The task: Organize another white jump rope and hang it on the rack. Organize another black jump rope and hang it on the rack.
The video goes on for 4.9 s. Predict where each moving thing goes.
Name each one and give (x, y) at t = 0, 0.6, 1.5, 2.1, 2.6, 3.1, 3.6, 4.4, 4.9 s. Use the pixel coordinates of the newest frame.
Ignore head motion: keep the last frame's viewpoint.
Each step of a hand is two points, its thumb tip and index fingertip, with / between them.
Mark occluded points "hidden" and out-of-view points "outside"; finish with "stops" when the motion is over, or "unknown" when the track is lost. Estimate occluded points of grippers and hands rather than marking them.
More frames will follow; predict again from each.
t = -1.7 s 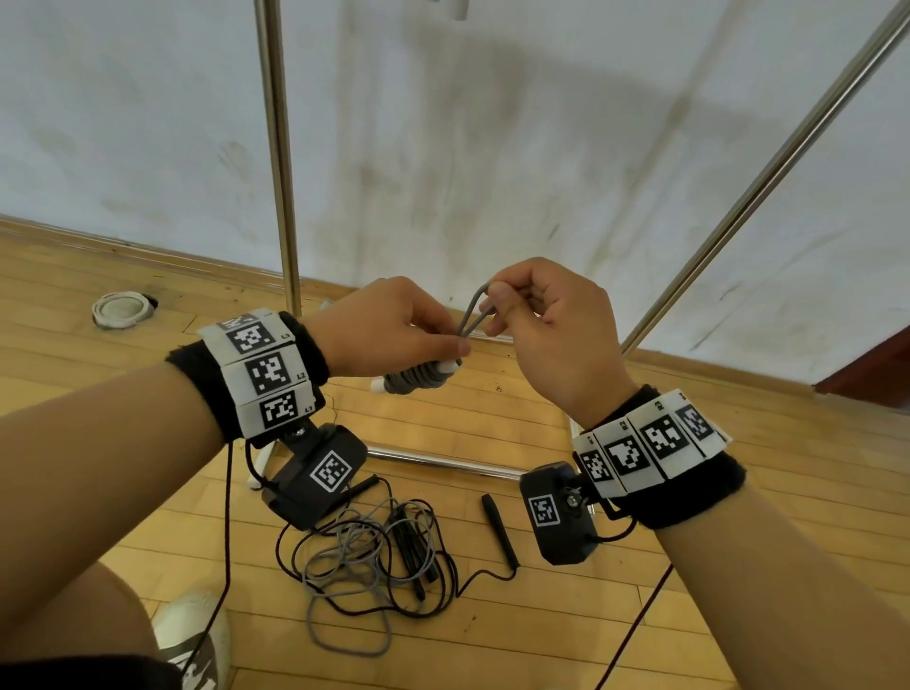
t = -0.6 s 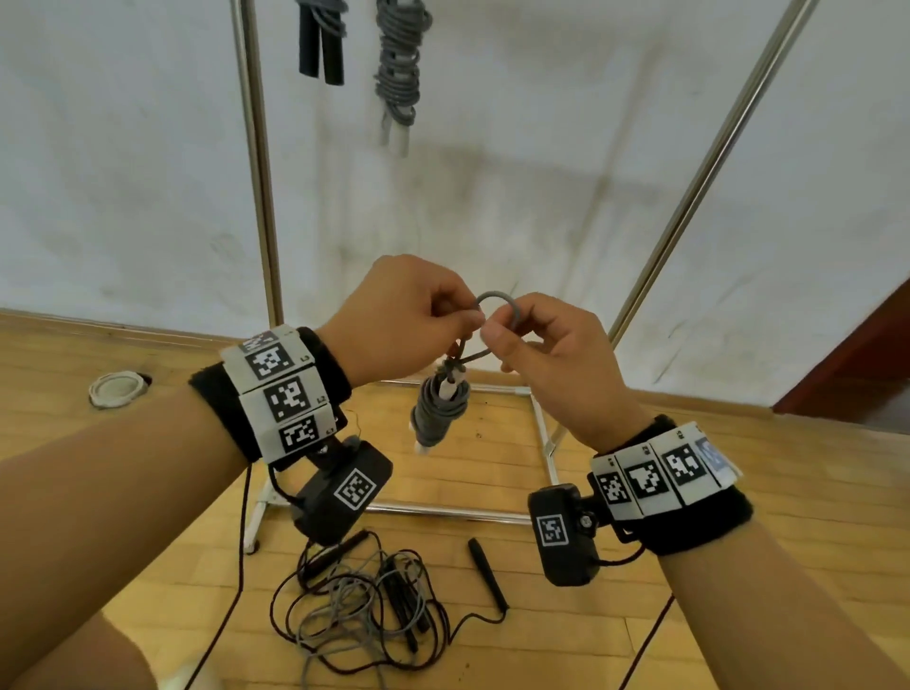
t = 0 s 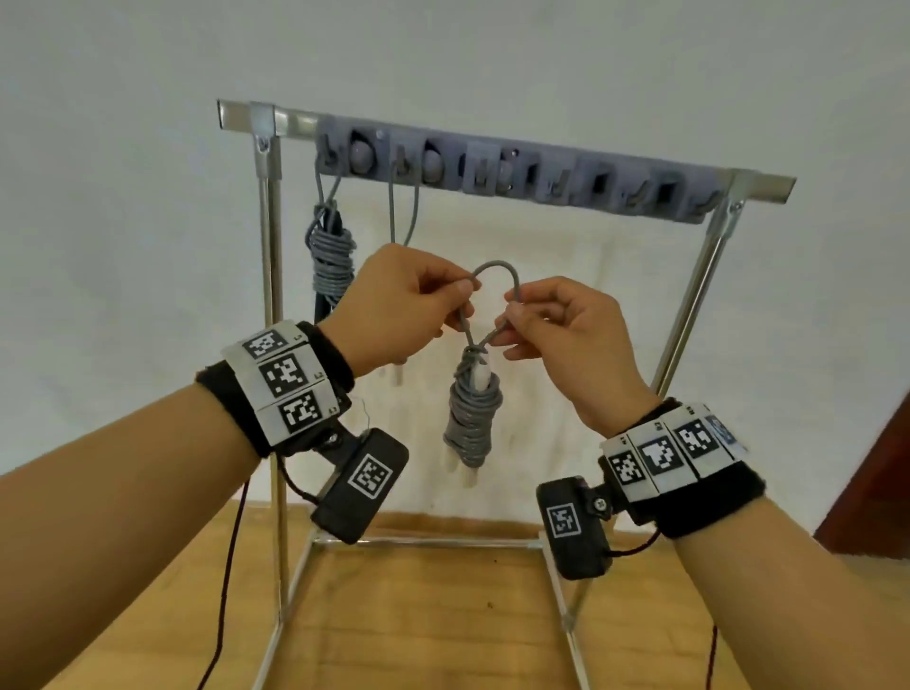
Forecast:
white-handled jump rope with gray cord: (473, 405) (471, 294) hidden hidden hidden hidden hidden (453, 402) (453, 402)
black jump rope: outside outside outside outside outside outside (459, 644) (512, 609) (435, 643)
left hand: (461, 282)/(474, 290) (456, 188)/(461, 205) (396, 676)/(394, 672) outside outside outside outside (390, 625)/(393, 643) (417, 634)/(413, 648)
right hand: (511, 309)/(508, 299) (495, 201)/(489, 199) (433, 657)/(437, 647) outside outside outside (476, 655)/(480, 652) (526, 596)/(536, 593) (432, 638)/(441, 649)

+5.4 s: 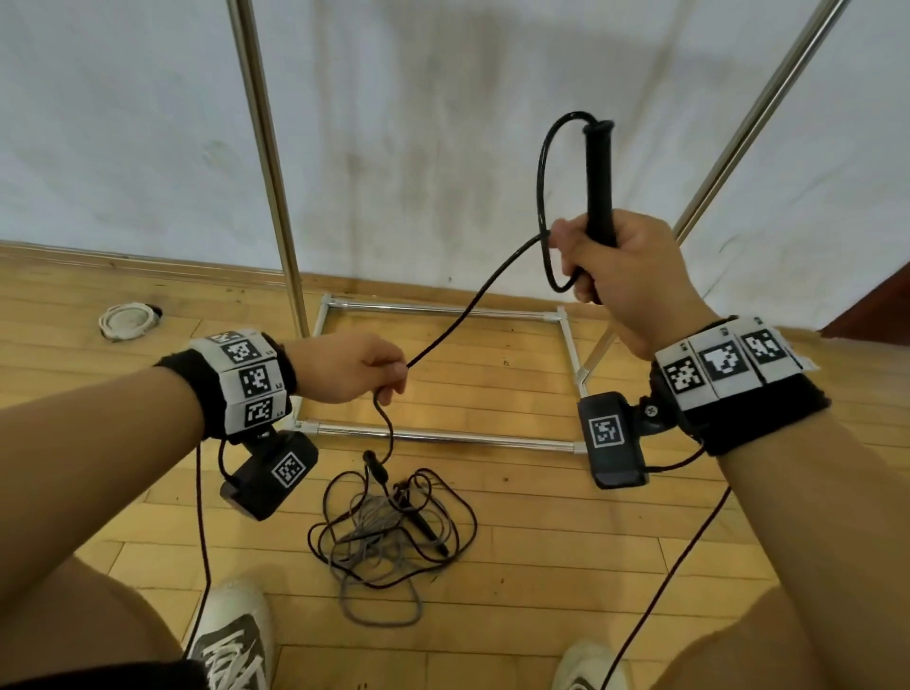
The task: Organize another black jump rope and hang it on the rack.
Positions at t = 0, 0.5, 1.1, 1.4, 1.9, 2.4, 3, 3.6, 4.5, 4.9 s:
black jump rope: (583, 213) (536, 265) (522, 234) (561, 214) (514, 278) (533, 242) (539, 291) (516, 264) (584, 256) (510, 253)
left hand: (408, 365)/(404, 390) (453, 318)/(450, 346) (448, 333)/(450, 353) (432, 335)/(432, 356) (475, 306)/(472, 328) (445, 344)/(446, 360) (439, 309)/(436, 332) (460, 323)/(459, 342) (440, 304)/(437, 332) (471, 276)/(462, 299)
right hand: (552, 225)/(550, 244) (515, 301)/(518, 288) (504, 259)/(517, 275) (537, 237)/(546, 261) (502, 306)/(500, 303) (520, 265)/(522, 281) (541, 319)/(537, 304) (494, 289)/(505, 303) (568, 283)/(562, 265) (486, 285)/(496, 300)

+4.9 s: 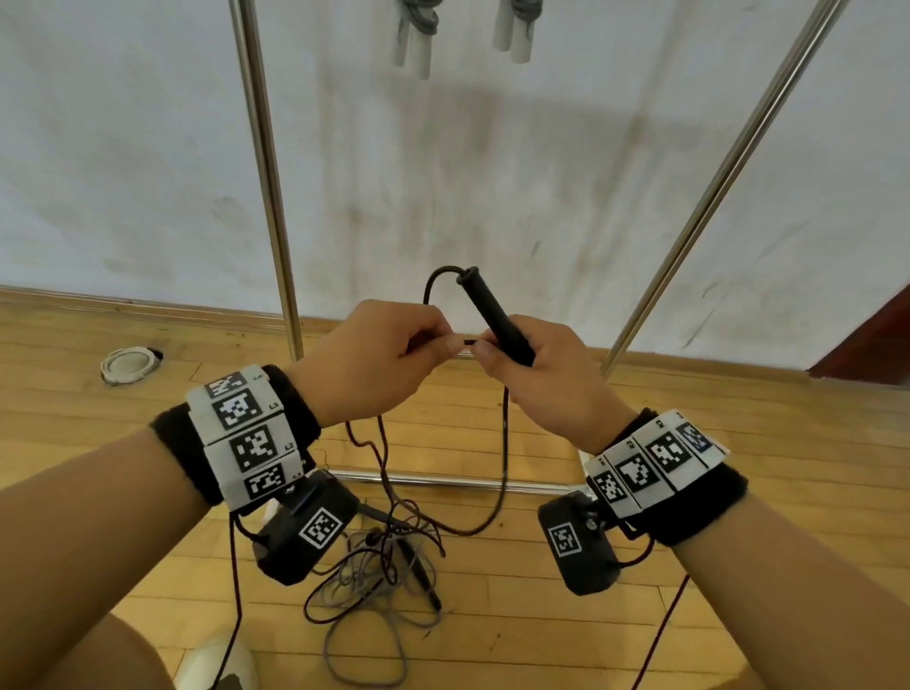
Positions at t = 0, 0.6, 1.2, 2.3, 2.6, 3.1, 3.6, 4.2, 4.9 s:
black jump rope: (491, 320) (563, 244) (490, 329) (575, 302) (494, 332) (521, 289) (480, 335) (502, 313) (507, 329)
left hand: (459, 334)/(451, 354) (425, 374)/(433, 397) (458, 337)/(454, 357) (424, 338)/(429, 363) (458, 328)/(457, 355) (428, 392)/(427, 416) (445, 352)/(445, 371) (432, 405)/(438, 419) (454, 368)/(446, 396)
right hand: (473, 341)/(483, 354) (546, 246)/(550, 264) (477, 346)/(472, 334) (559, 310)/(568, 299) (481, 351)/(483, 344) (503, 290)/(503, 302) (475, 348)/(472, 341) (488, 313)/(490, 323) (502, 349)/(496, 335)

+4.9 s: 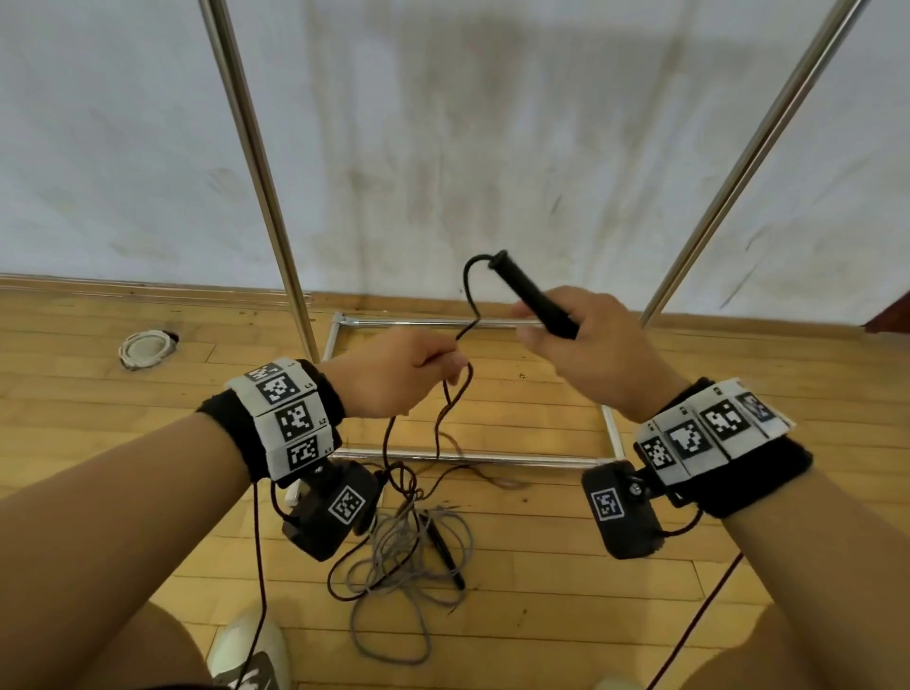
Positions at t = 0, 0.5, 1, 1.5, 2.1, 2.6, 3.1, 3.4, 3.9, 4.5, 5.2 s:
black jump rope: (523, 303) (478, 322) (558, 261) (509, 325) (574, 266) (534, 314) (496, 332) (572, 271) (509, 327) (531, 280) (490, 341)
left hand: (464, 350)/(456, 381) (465, 328)/(467, 346) (455, 422)/(455, 442) (469, 355)/(471, 380) (410, 413)/(407, 433) (450, 365)/(441, 392) (462, 364)/(452, 392) (423, 430)/(414, 458) (445, 360)/(446, 382) (433, 422)/(437, 434) (466, 353)/(457, 381)
right hand: (518, 326)/(511, 310) (463, 346)/(462, 342) (538, 255)/(541, 260) (500, 346)/(493, 325) (557, 267)/(560, 282) (524, 340)/(520, 321) (481, 352)/(489, 359) (552, 273)/(557, 284) (502, 356)/(493, 329) (515, 284)/(516, 297) (481, 365)/(481, 363)

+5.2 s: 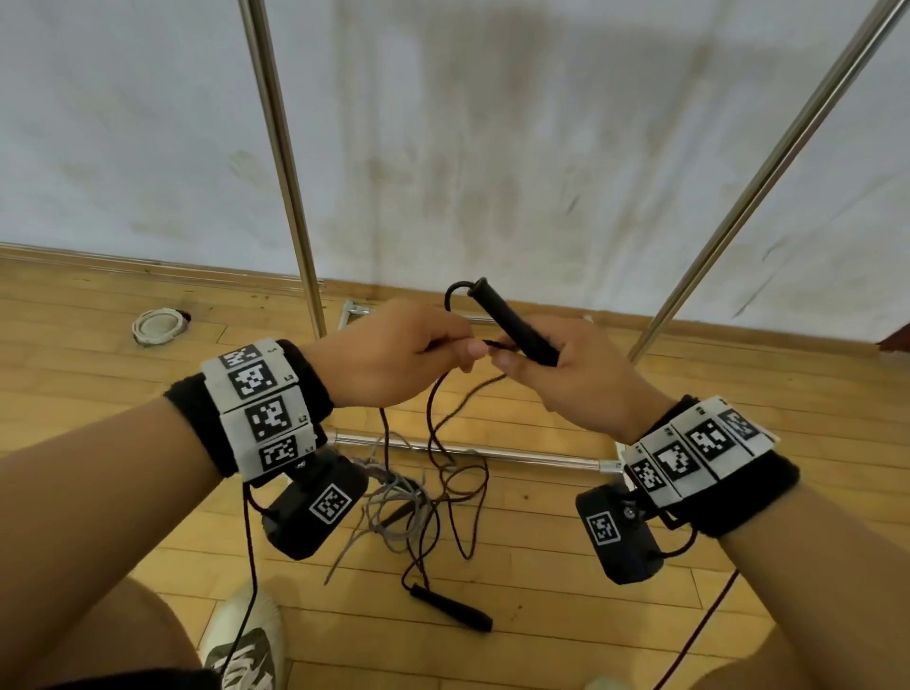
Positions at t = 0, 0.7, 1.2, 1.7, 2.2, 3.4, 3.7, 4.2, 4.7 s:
black jump rope: (505, 330) (582, 271) (495, 333) (547, 282) (514, 337) (474, 344) (457, 351) (495, 336) (473, 370)
left hand: (481, 340)/(470, 369) (420, 395)/(409, 421) (463, 325)/(459, 353) (426, 425)/(426, 436) (453, 362)/(454, 384) (445, 354)/(442, 380) (447, 361)/(446, 395) (415, 390)/(424, 373) (456, 318)/(449, 307)
right hand: (494, 354)/(494, 352) (568, 268)/(563, 261) (481, 355)/(494, 365) (528, 279)/(535, 291) (504, 360)/(501, 335) (465, 368)/(461, 353) (445, 373)/(449, 366) (531, 294)/(537, 305) (504, 354)/(488, 332)

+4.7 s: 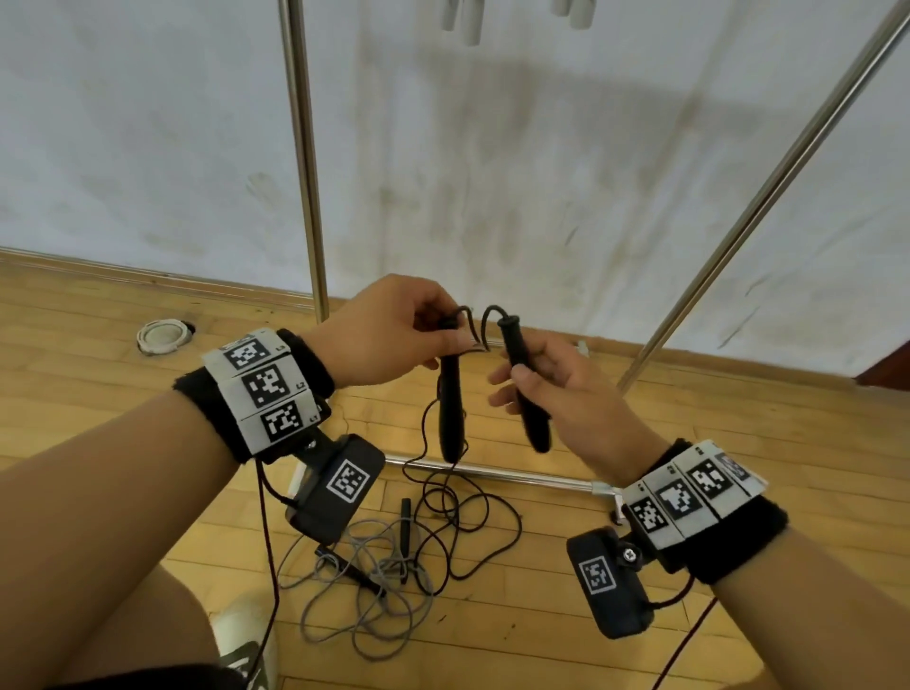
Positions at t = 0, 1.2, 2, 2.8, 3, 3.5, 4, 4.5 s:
black jump rope: (486, 384) (539, 336) (511, 274) (505, 284) (506, 281) (503, 279) (525, 316) (544, 430)
left hand: (473, 336)/(466, 326) (531, 391)/(531, 367) (483, 318)/(488, 313) (492, 322)/(495, 323) (484, 336)/(494, 334) (495, 309)/(486, 326) (508, 355)/(501, 365) (516, 455)/(503, 461)
right hand: (514, 370)/(500, 350) (538, 331)/(539, 318) (568, 315)/(573, 355) (501, 344)/(499, 330) (494, 347)/(500, 340) (495, 379)/(491, 357) (529, 424)/(512, 433) (536, 449)/(537, 453)

